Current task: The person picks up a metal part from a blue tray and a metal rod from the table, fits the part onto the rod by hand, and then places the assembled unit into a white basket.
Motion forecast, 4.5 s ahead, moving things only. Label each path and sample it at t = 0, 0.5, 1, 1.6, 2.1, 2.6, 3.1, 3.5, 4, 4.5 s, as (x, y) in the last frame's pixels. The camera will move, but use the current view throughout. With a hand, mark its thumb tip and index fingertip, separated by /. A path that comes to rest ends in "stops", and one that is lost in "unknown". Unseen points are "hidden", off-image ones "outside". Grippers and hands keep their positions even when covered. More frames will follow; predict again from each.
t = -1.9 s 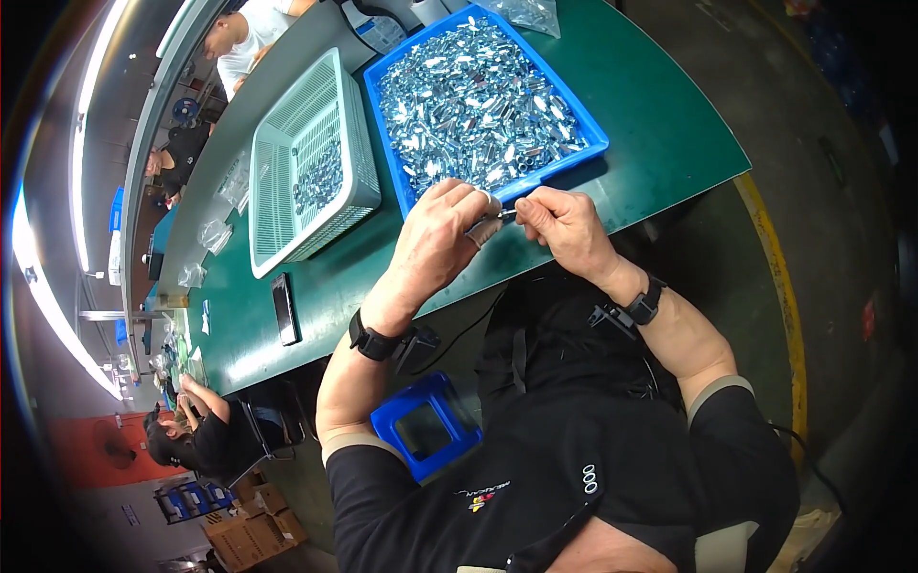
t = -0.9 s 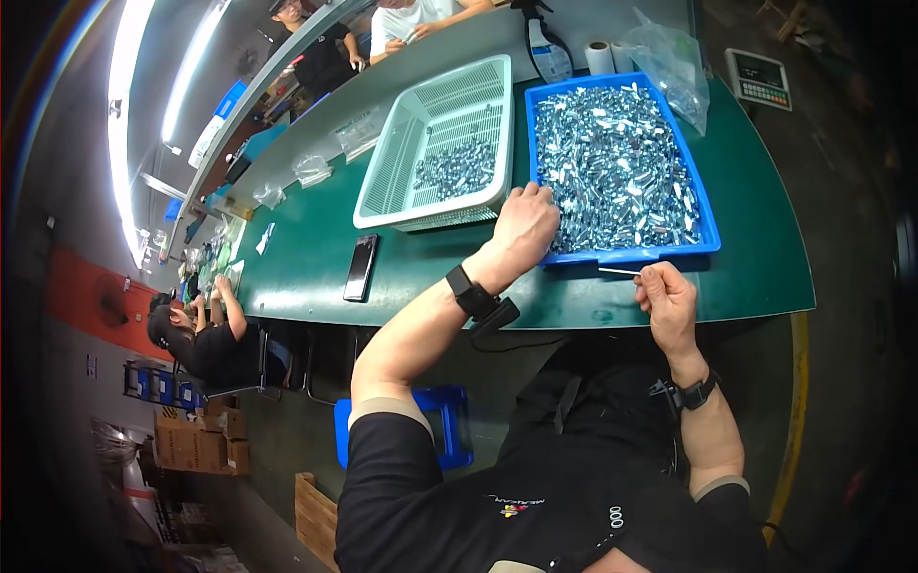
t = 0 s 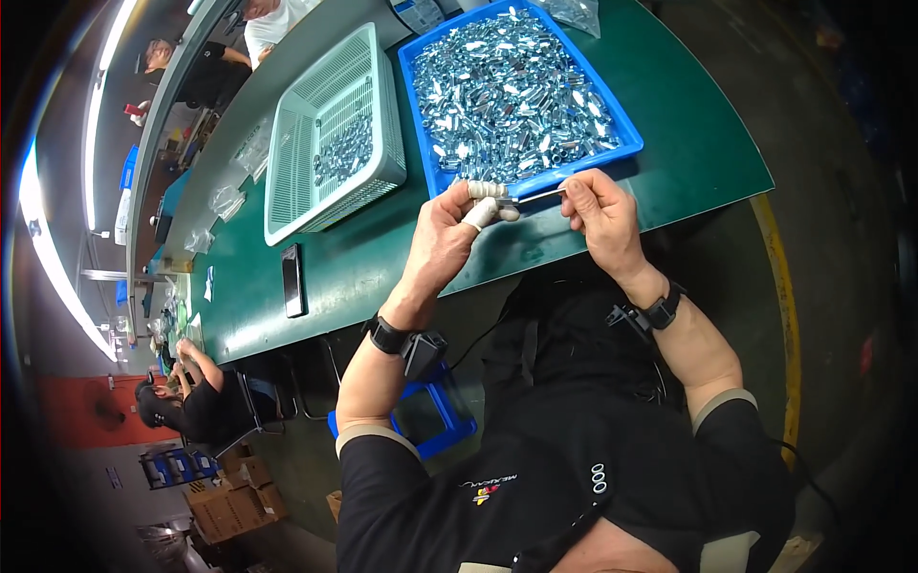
thin metal rod: (539, 196) (551, 200) (536, 194) (538, 207) (550, 198) (545, 209) (540, 220) (533, 218) (528, 212) (528, 210)
small shiny metal part: (508, 206) (533, 208) (488, 197) hidden hidden hidden hidden hidden hidden hidden
small shiny metal part: hidden hidden hidden hidden (516, 202) (522, 222) (525, 226) (522, 224) hidden hidden
left hand: (493, 200)/(504, 195) (529, 211)/(531, 203) (479, 203)/(477, 190) (486, 160)/(476, 149) (515, 214)/(507, 199) (526, 231)/(518, 217) (526, 236)/(523, 221) (518, 238)/(517, 222) (397, 161)/(383, 139) (476, 178)/(475, 157)
right hand: (571, 181)/(561, 194) (571, 185)/(567, 210) (568, 181)/(562, 209) (567, 189)/(564, 211) (578, 185)/(574, 205) (566, 190)/(566, 207) (552, 203)/(560, 225) (548, 206)/(546, 216) (555, 197)/(552, 212) (554, 197)/(552, 211)

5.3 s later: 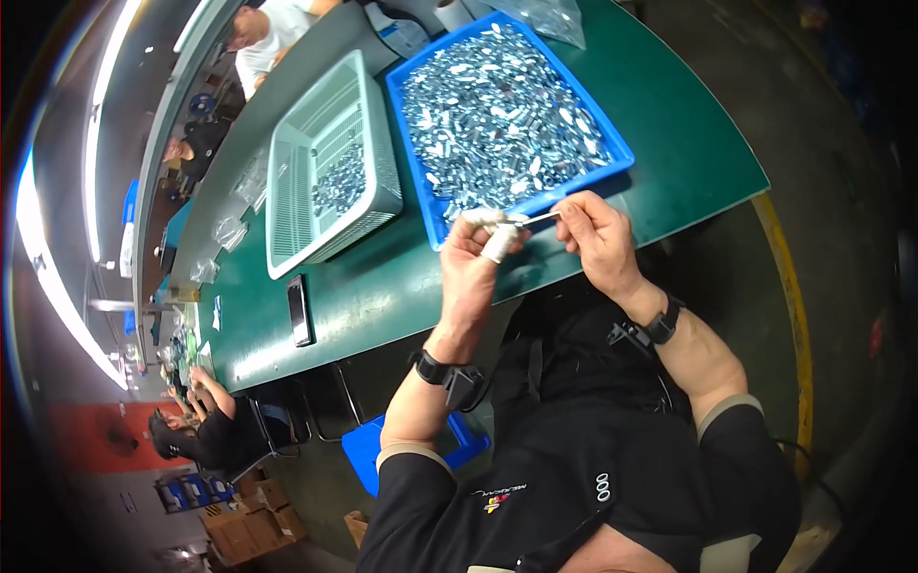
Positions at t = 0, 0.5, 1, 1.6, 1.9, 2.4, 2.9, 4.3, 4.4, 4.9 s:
thin metal rod: (541, 218) (531, 229) (537, 230) (532, 211) (535, 207) (522, 227) (521, 249) (527, 257) (526, 261) (517, 258)
left hand: (509, 230)/(500, 218) (508, 232)/(503, 226) (522, 233)/(519, 230) (521, 210)/(517, 205) (506, 209)/(504, 206) (322, 207)/(313, 207) (480, 97)/(464, 69) (529, 278)/(520, 254) (531, 280)/(524, 257) (523, 271)/(516, 252)
right hand: (565, 205)/(556, 218) (542, 222)/(550, 246) (538, 227)/(544, 232) (536, 208)/(538, 212) (547, 182)/(550, 204) (539, 205)/(547, 225) (540, 227)/(549, 243) (540, 242)/(544, 245) (537, 250)/(540, 251) (520, 248)/(533, 258)

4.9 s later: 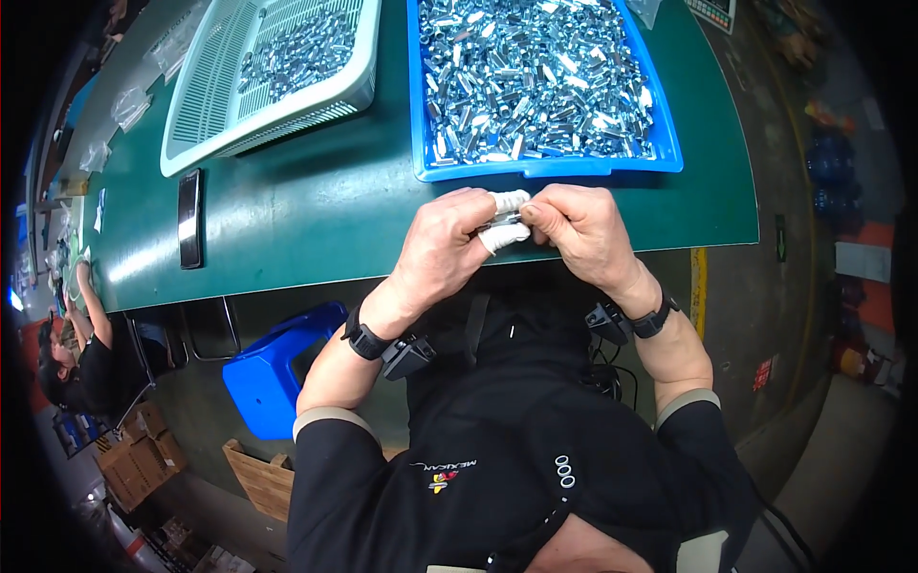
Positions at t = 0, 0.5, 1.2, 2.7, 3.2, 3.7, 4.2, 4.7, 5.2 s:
thin metal rod: (515, 216) (519, 210) (517, 204) (534, 189) (526, 189) (538, 182) (534, 192) (530, 176) (536, 173)
small shiny metal part: hidden hidden hidden hidden hidden (507, 177) (524, 189) hidden hidden
left hand: (517, 234)/(516, 209) (331, 77)/(315, 55) (444, 148)/(444, 129) (423, 157)/(428, 137) (448, 126)/(466, 108) (490, 187)/(501, 166) (503, 199)/(525, 177) (369, 67)/(364, 38) (468, 162)/(468, 144)
right hand: (527, 208)/(532, 221) (552, 200)/(549, 218) (556, 196)/(546, 212) (567, 194)/(559, 210) (562, 193)/(556, 205) (566, 187)/(558, 189) (546, 200)/(542, 210) (564, 191)/(552, 200) (568, 185)/(557, 184)

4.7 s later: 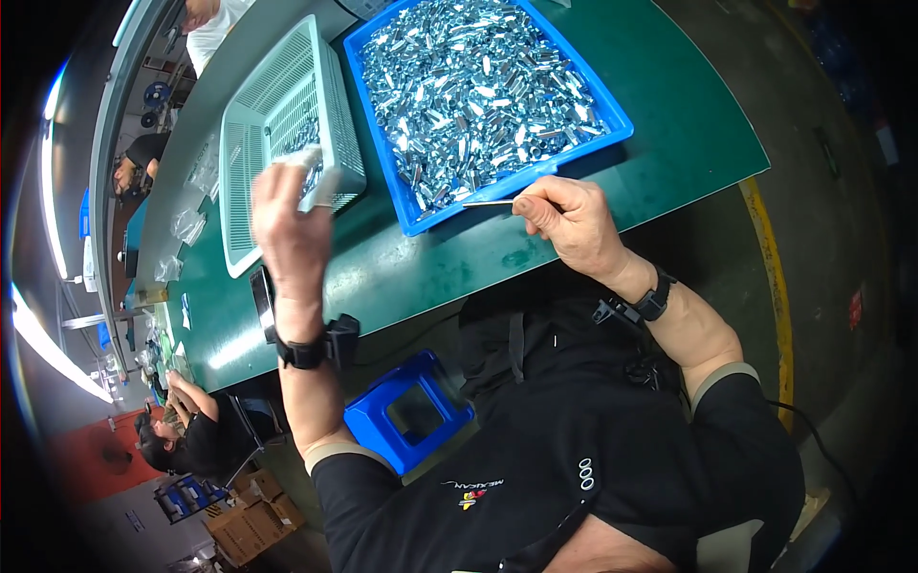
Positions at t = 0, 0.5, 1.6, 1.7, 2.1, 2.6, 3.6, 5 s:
small shiny metal part: hidden (443, 195) (460, 203) hidden hidden hidden hidden hidden
left hand: (334, 171)/(319, 154) (443, 208)/(435, 194) (459, 217)/(458, 202) (398, 198)/(392, 182) (448, 189)/(426, 173) (468, 212)/(463, 194) (373, 188)/(360, 167) (445, 208)/(440, 196)
right hand: (518, 203)/(519, 213) (520, 197)/(518, 198) (527, 191)/(522, 215) (526, 189)/(521, 215) (524, 193)/(519, 211) (529, 187)/(520, 194) (530, 186)/(524, 212) (530, 192)/(523, 198)

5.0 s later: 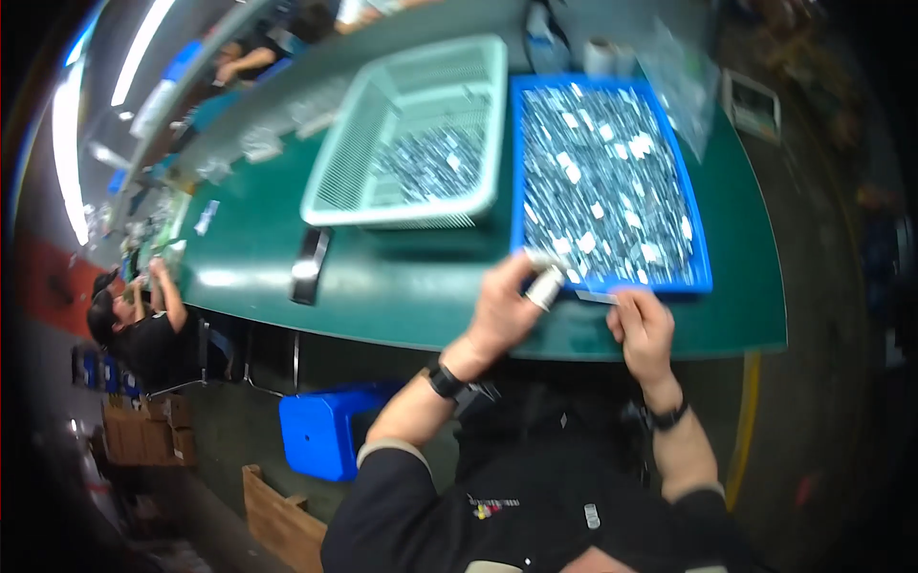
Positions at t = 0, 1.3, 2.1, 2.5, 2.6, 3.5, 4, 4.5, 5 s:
thin metal rod: (597, 297) (594, 300) (592, 309) (588, 311) (587, 312) (577, 318) (576, 318) (582, 303) (585, 305)
small shiny metal part: (561, 266) (572, 300) (577, 305) (583, 309) (585, 309) (561, 318) (556, 318) (521, 287) hidden
left hand: (557, 277)/(559, 266) (571, 309)/(572, 291) (577, 314)/(578, 292) (583, 324)/(584, 304) (584, 322)/(582, 303) (563, 329)/(559, 321) (561, 328)/(560, 317) (517, 295)/(514, 285) (565, 241)/(570, 211)
right hand: (624, 298)/(614, 299) (617, 297)/(607, 304) (602, 302)/(593, 326) (591, 310)/(587, 333) (593, 307)/(588, 327) (587, 315)/(589, 325) (583, 322)/(586, 324) (604, 307)/(601, 307) (608, 308)/(605, 311)

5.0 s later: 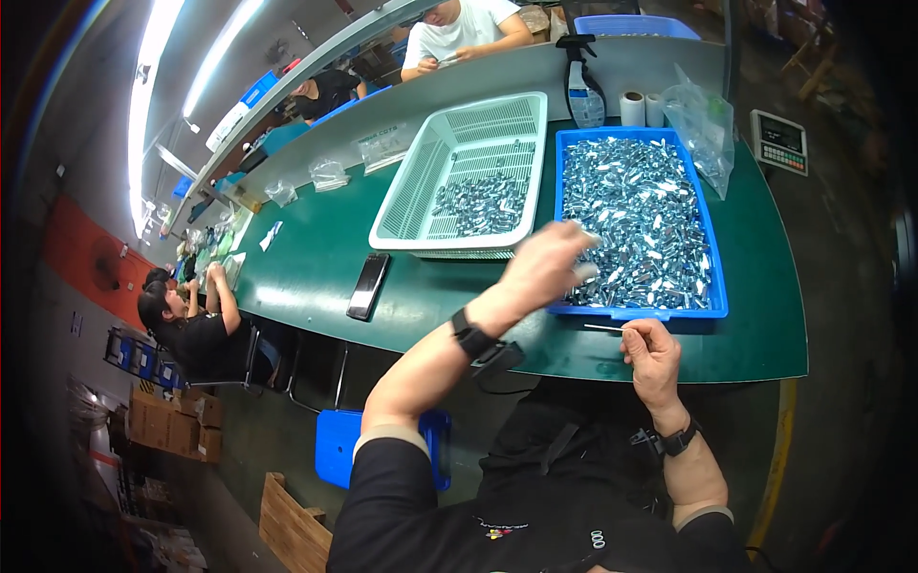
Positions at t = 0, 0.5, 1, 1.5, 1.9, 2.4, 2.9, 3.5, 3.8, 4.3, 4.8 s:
thin metal rod: (604, 328) (597, 320) (606, 320) (614, 331) (607, 338) (604, 341) (609, 333) (607, 328) (608, 330) (619, 323) (624, 327)
small shiny metal part: hidden hidden (588, 302) (591, 332) (591, 342) (596, 344) hidden hidden hidden hidden hidden
left hand: (587, 269)/(591, 242) (605, 276)/(604, 259) (583, 307)/(587, 288) (587, 339)/(586, 329) (589, 347)/(588, 337) (593, 352)/(591, 343) (495, 229)/(488, 217) (608, 271)/(609, 259) (605, 271)/(605, 261) (580, 330)/(584, 317) (588, 333)/(595, 322)
right hand: (625, 331)/(623, 334) (622, 324)/(620, 327) (629, 326)/(625, 329) (635, 327)/(632, 327) (629, 326)/(628, 343) (614, 333)/(619, 342) (634, 324)/(634, 334) (632, 321)/(631, 330) (634, 326)/(632, 335) (643, 319)/(640, 326) (650, 322)/(646, 329)

